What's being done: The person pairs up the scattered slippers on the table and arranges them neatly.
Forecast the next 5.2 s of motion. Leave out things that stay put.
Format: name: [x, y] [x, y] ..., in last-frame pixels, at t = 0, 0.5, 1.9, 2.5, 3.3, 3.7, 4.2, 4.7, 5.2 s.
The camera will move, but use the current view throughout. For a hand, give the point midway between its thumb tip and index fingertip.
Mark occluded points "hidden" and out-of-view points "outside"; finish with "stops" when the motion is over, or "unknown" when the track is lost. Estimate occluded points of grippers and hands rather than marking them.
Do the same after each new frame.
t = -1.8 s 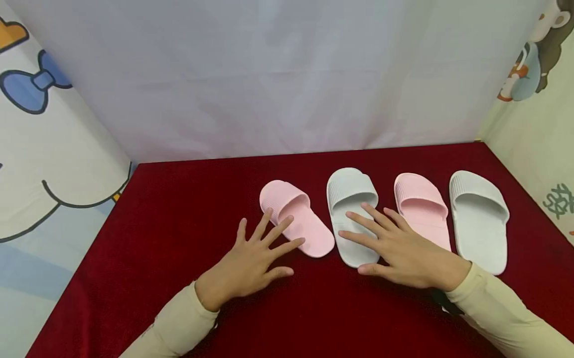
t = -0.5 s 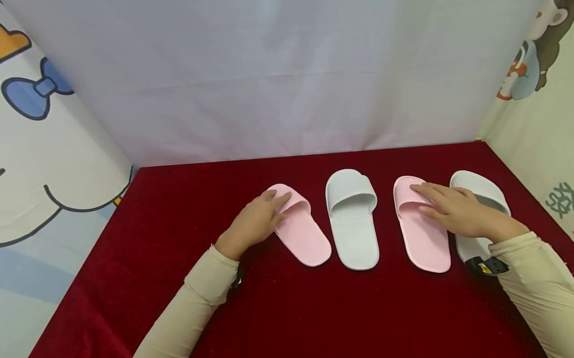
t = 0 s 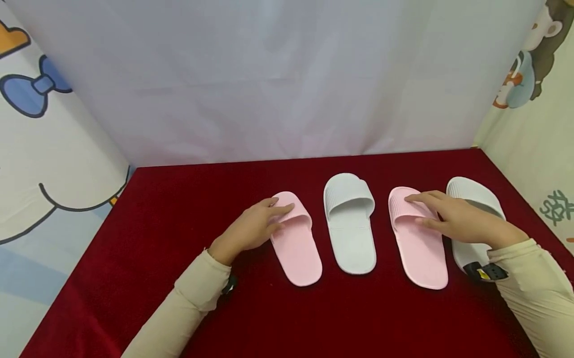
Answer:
pink slipper: [295, 238] [292, 247] [293, 253] [295, 254] [298, 257] [301, 261] [304, 264] stops
pink slipper: [418, 237] [418, 240] [413, 246] [410, 247] [397, 249] [392, 257] [379, 266] [365, 266] [359, 268]
left hand: [285, 212] [284, 220] [289, 225] [291, 227] [293, 230] [296, 233] [298, 235] stops
right hand: [401, 209] [403, 214] [396, 219] [395, 218] [385, 221] [379, 227] [365, 235] [355, 235] [348, 237]

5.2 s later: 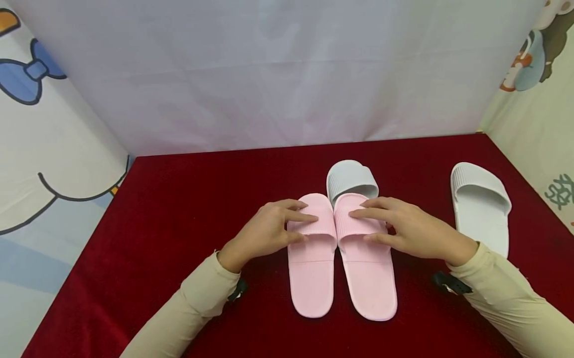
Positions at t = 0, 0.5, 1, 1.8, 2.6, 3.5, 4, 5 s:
pink slipper: [311, 255] [306, 253] [290, 252] [262, 252] [251, 246] [239, 229] [236, 220] [236, 219]
pink slipper: [365, 256] [359, 255] [342, 251] [312, 249] [300, 243] [286, 224] [281, 215] [280, 214]
left hand: [305, 227] [301, 225] [286, 224] [260, 224] [249, 218] [238, 204] [234, 197] [233, 196]
right hand: [353, 225] [346, 224] [328, 221] [299, 222] [287, 217] [272, 201] [269, 193] [264, 190]

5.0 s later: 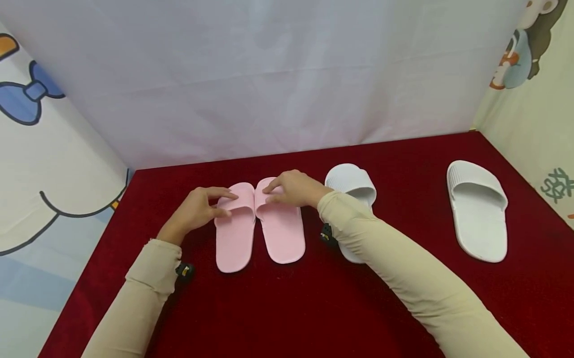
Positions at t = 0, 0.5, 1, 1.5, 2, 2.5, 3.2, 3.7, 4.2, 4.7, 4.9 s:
white slipper: [352, 213] [352, 213] [352, 213] [352, 213] [352, 213] [352, 213] [353, 217] [354, 231] [347, 243] [343, 246] [341, 247]
white slipper: [477, 211] [477, 211] [477, 211] [477, 211] [477, 211] [477, 211] [478, 213] [479, 223] [478, 226] [472, 230] [470, 231]
left hand: [233, 205] [234, 204] [234, 204] [269, 195] [336, 191] [353, 191] [347, 193] [343, 200] [335, 210] [331, 213] [329, 213]
right hand: [263, 197] [261, 195] [297, 190] [365, 177] [416, 166] [458, 171] [458, 182] [460, 190] [459, 192] [450, 197] [446, 198]

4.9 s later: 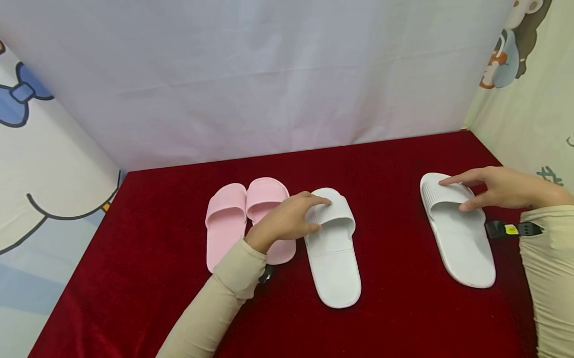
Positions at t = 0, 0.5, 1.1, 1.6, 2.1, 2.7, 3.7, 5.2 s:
white slipper: [458, 230] [446, 234] [433, 238] [426, 242] [415, 245] [403, 249] [382, 251] [380, 252]
right hand: [437, 197] [427, 200] [413, 204] [406, 207] [396, 210] [384, 213] [362, 217] [360, 218]

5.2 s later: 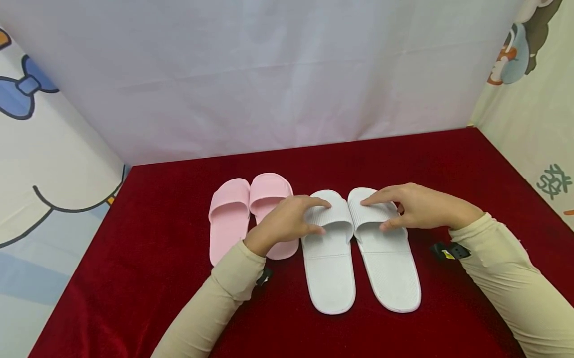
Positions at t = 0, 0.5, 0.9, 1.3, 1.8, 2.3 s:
white slipper: [328, 251] [327, 249] [325, 241] [324, 229] [323, 218] [321, 209]
white slipper: [384, 249] [383, 246] [379, 238] [376, 227] [374, 216] [371, 208]
left hand: [322, 218] [321, 216] [320, 210] [318, 200] [318, 192] [316, 184]
right hand: [363, 215] [361, 212] [359, 207] [357, 197] [357, 189] [354, 182]

